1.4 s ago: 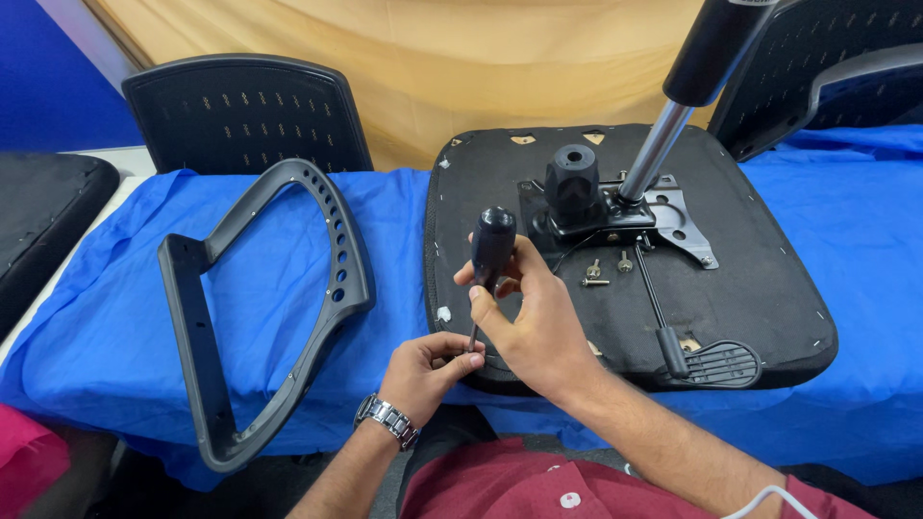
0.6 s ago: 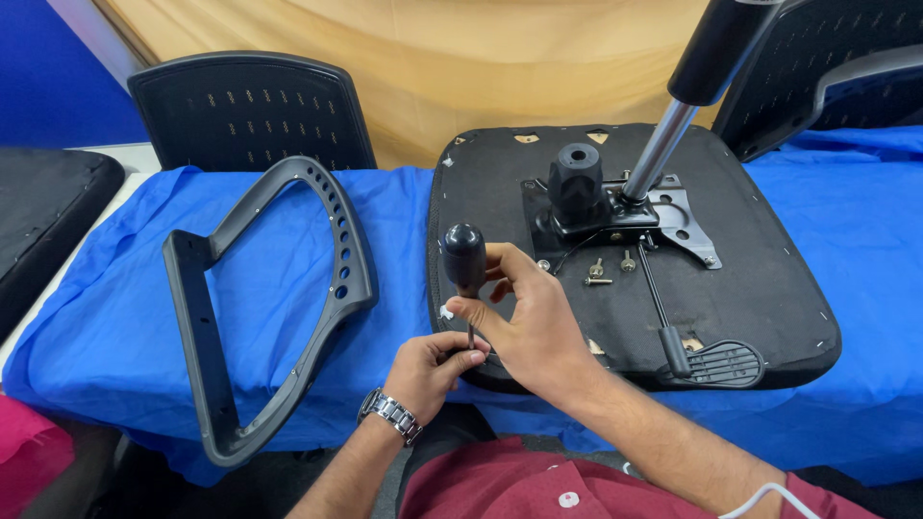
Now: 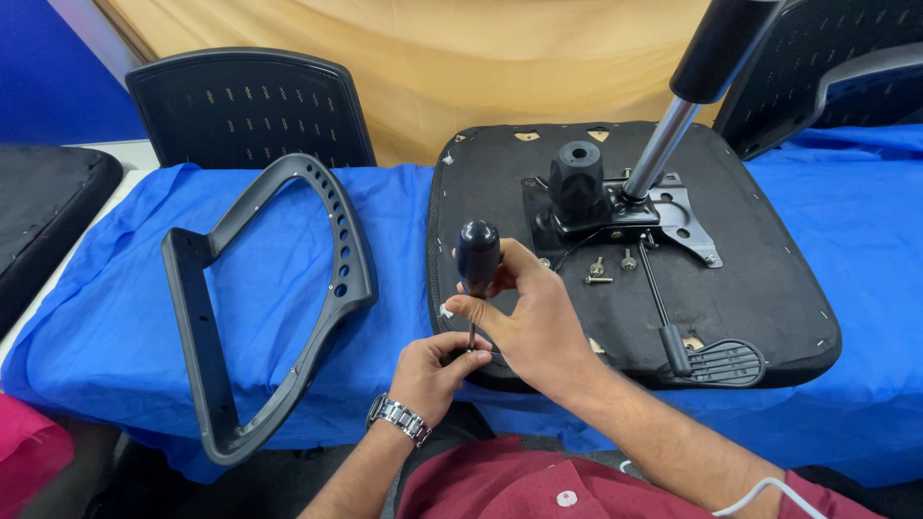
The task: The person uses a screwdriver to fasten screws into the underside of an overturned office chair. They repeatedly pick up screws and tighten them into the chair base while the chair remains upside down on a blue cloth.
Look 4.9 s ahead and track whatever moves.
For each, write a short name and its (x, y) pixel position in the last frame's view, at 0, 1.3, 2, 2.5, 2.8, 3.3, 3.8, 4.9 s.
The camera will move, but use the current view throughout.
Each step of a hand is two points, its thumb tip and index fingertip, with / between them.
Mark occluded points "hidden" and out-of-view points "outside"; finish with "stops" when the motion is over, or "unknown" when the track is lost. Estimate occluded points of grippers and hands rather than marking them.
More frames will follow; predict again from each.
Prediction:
black-handled screwdriver: (477, 268) (453, 285) (468, 278) (465, 277) (482, 275) (463, 272) (447, 269) (443, 274)
right hand: (449, 307)/(469, 271) (439, 320)/(454, 270) (450, 311)/(471, 285) (454, 310)/(467, 273) (474, 310)/(460, 259) (452, 309)/(467, 246) (461, 302)/(457, 252) (452, 305)/(449, 254)

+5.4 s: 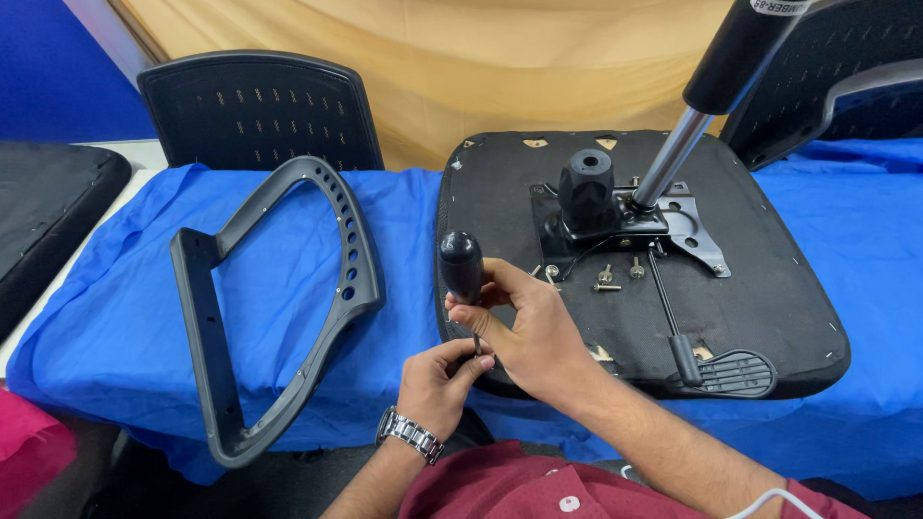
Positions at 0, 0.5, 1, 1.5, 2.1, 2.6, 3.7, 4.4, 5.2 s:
black-handled screwdriver: (463, 280) (462, 271) (470, 273) (466, 278) (486, 271) (466, 278) (482, 270) (470, 257) (454, 267)
right hand: (451, 317)/(458, 288) (456, 311)/(463, 273) (451, 316)/(475, 288) (460, 308)/(466, 266) (460, 307)/(473, 267) (458, 316)/(465, 276) (455, 305)/(473, 280) (462, 297)/(464, 260) (445, 315)/(458, 256)

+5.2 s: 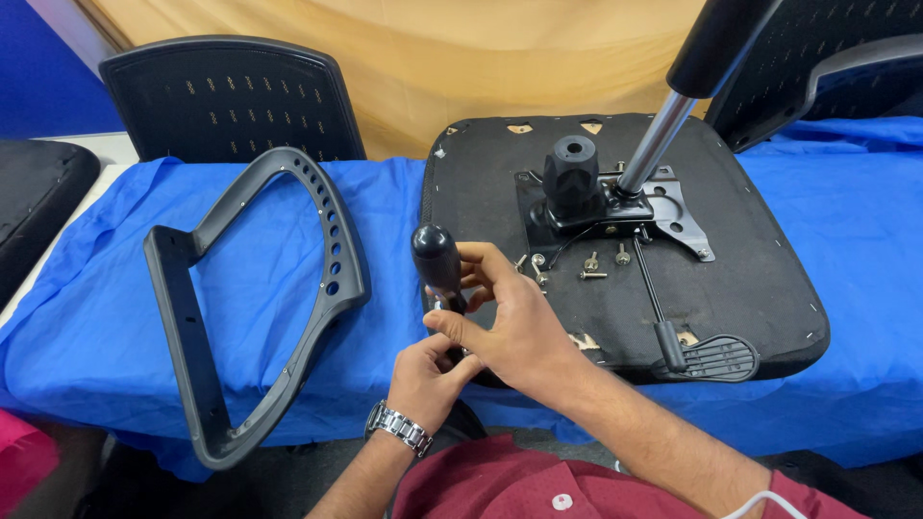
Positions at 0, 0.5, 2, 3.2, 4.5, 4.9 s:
black-handled screwdriver: (440, 271) (457, 269) (458, 262) (451, 265) (443, 270) (472, 258)
right hand: (432, 320)/(444, 260) (444, 307)/(457, 264) (453, 296)/(448, 272) (448, 306)/(453, 258) (451, 308)/(444, 252) (462, 291)/(455, 256)

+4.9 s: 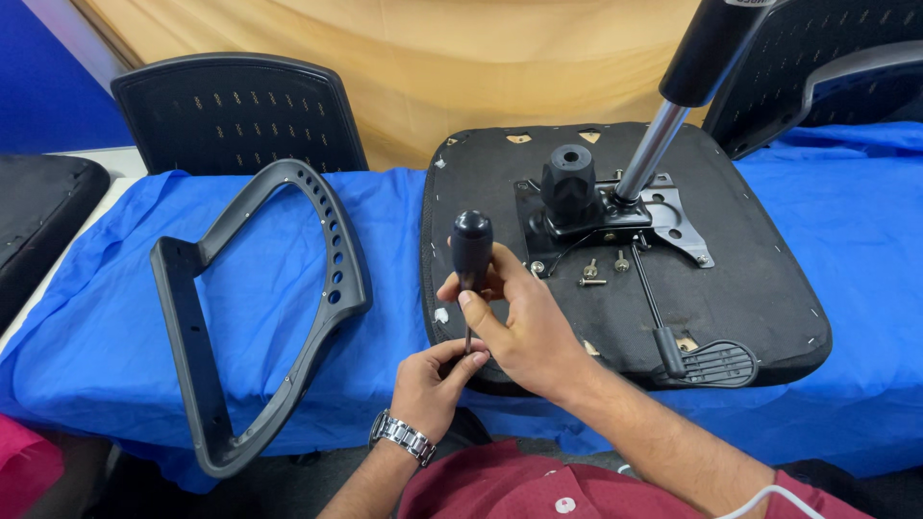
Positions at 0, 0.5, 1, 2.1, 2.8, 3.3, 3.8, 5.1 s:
black-handled screwdriver: (470, 264) (466, 263) (440, 272) (445, 275) (460, 264) (462, 261) (456, 261) (469, 274)
right hand: (460, 296)/(454, 262) (451, 298)/(453, 277) (445, 312)/(445, 269) (439, 310)/(447, 266) (457, 299)/(456, 264) (453, 294)/(456, 255) (447, 296)/(453, 255) (453, 312)/(453, 272)

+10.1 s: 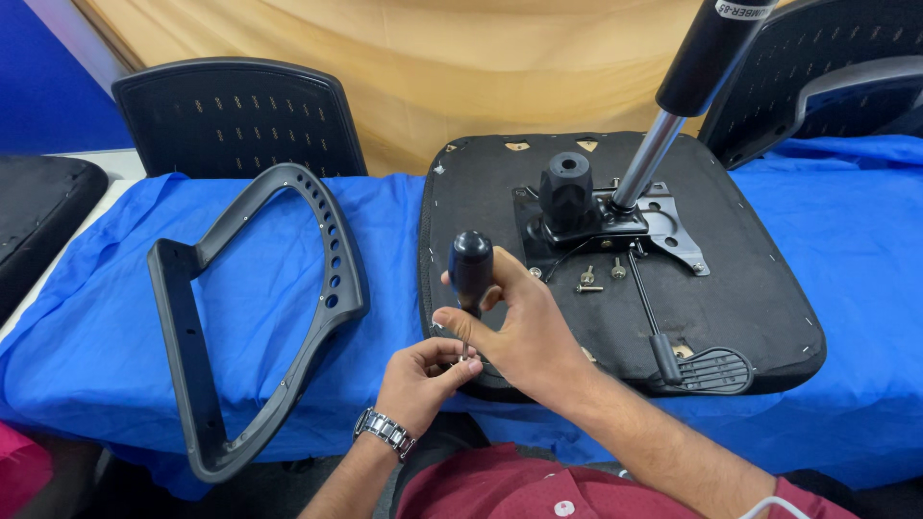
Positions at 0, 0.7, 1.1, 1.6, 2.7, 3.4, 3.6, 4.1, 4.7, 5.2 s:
black-handled screwdriver: (470, 280) (487, 266) (476, 277) (469, 268) (464, 264) (465, 273) (472, 265) stops
right hand: (439, 317)/(452, 278) (457, 299)/(468, 239) (445, 317)/(452, 256) (445, 306)/(460, 267) (454, 300)/(451, 269) (439, 308)/(457, 280) (449, 296)/(456, 268) (455, 292)/(459, 259) (459, 289)/(461, 247) (464, 295)/(464, 248)

